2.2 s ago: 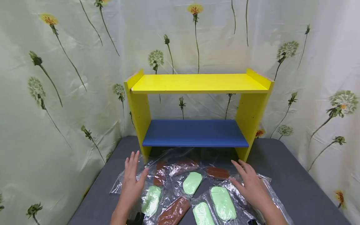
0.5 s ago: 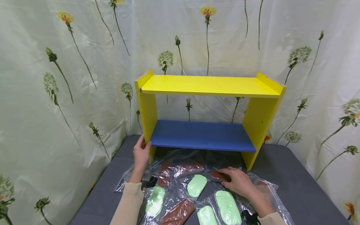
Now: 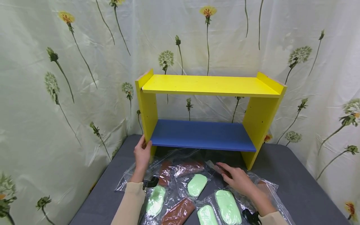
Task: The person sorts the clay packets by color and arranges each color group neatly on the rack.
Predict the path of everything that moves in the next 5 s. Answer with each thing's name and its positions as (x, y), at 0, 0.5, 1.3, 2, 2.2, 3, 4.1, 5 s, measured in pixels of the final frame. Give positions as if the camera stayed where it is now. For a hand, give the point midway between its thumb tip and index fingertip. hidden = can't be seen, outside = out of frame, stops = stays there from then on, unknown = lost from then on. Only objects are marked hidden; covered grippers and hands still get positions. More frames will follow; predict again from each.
brown clay packet in clear bag: (217, 168) (215, 165) (218, 152) (221, 136) (226, 132) (238, 134) (236, 136) (240, 137)
right hand: (218, 171) (218, 168) (224, 160) (227, 141) (231, 136) (239, 139) (239, 140) (252, 144)

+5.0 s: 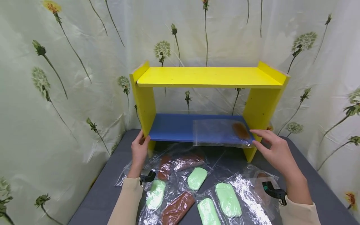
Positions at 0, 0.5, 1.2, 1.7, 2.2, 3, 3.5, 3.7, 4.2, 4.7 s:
brown clay packet in clear bag: (262, 186) (262, 186) (264, 187) (259, 182) (247, 175) (238, 166) (233, 161) (228, 157) (218, 140) (224, 129)
right hand: (252, 138) (256, 168) (265, 177) (263, 181) (256, 179) (248, 163) (244, 157) (239, 153) (234, 141) (231, 132)

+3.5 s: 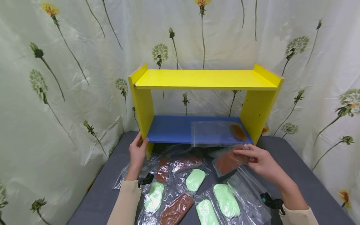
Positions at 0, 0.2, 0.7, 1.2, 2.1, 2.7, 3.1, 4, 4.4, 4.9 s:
brown clay packet in clear bag: (231, 161) (226, 157) (216, 141) (222, 130) (217, 131) stops
right hand: (241, 158) (237, 154) (231, 141) (228, 133) (221, 140) (221, 142) (222, 142) (246, 129) (262, 126) (257, 132)

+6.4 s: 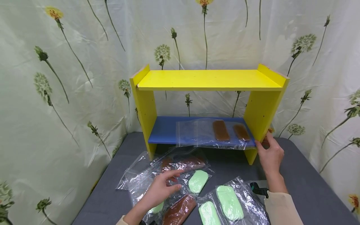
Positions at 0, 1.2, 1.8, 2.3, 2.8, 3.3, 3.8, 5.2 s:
brown clay packet in clear bag: (180, 210) (186, 205) (181, 194) (180, 184) (181, 167) (175, 142) (169, 129) (164, 127)
left hand: (181, 179) (189, 211) (182, 192) (181, 178) (181, 160) (170, 136) (163, 122) (168, 135)

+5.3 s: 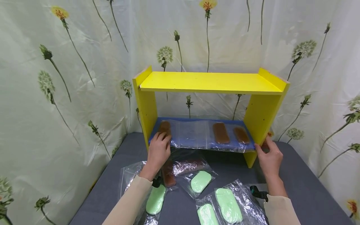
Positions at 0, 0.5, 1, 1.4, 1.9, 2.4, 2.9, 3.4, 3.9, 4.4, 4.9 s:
brown clay packet in clear bag: (169, 174) (169, 174) (169, 174) (169, 174) (169, 174) (169, 175) (169, 176) (169, 173) (167, 173) (168, 175) (170, 166)
left hand: (168, 138) (166, 138) (166, 138) (165, 141) (164, 160) (168, 170) (169, 171) (167, 168) (166, 163) (165, 160) (169, 160)

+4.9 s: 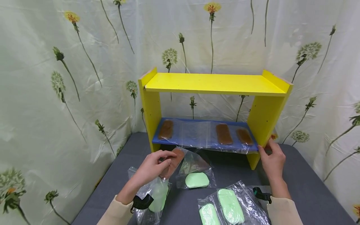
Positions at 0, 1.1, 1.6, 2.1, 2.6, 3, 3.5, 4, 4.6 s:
brown clay packet in clear bag: (173, 162) (194, 138) (213, 142) (187, 122) (183, 128) stops
left hand: (173, 159) (189, 132) (212, 140) (187, 120) (186, 132) (186, 134) (180, 138) (191, 163) (202, 165)

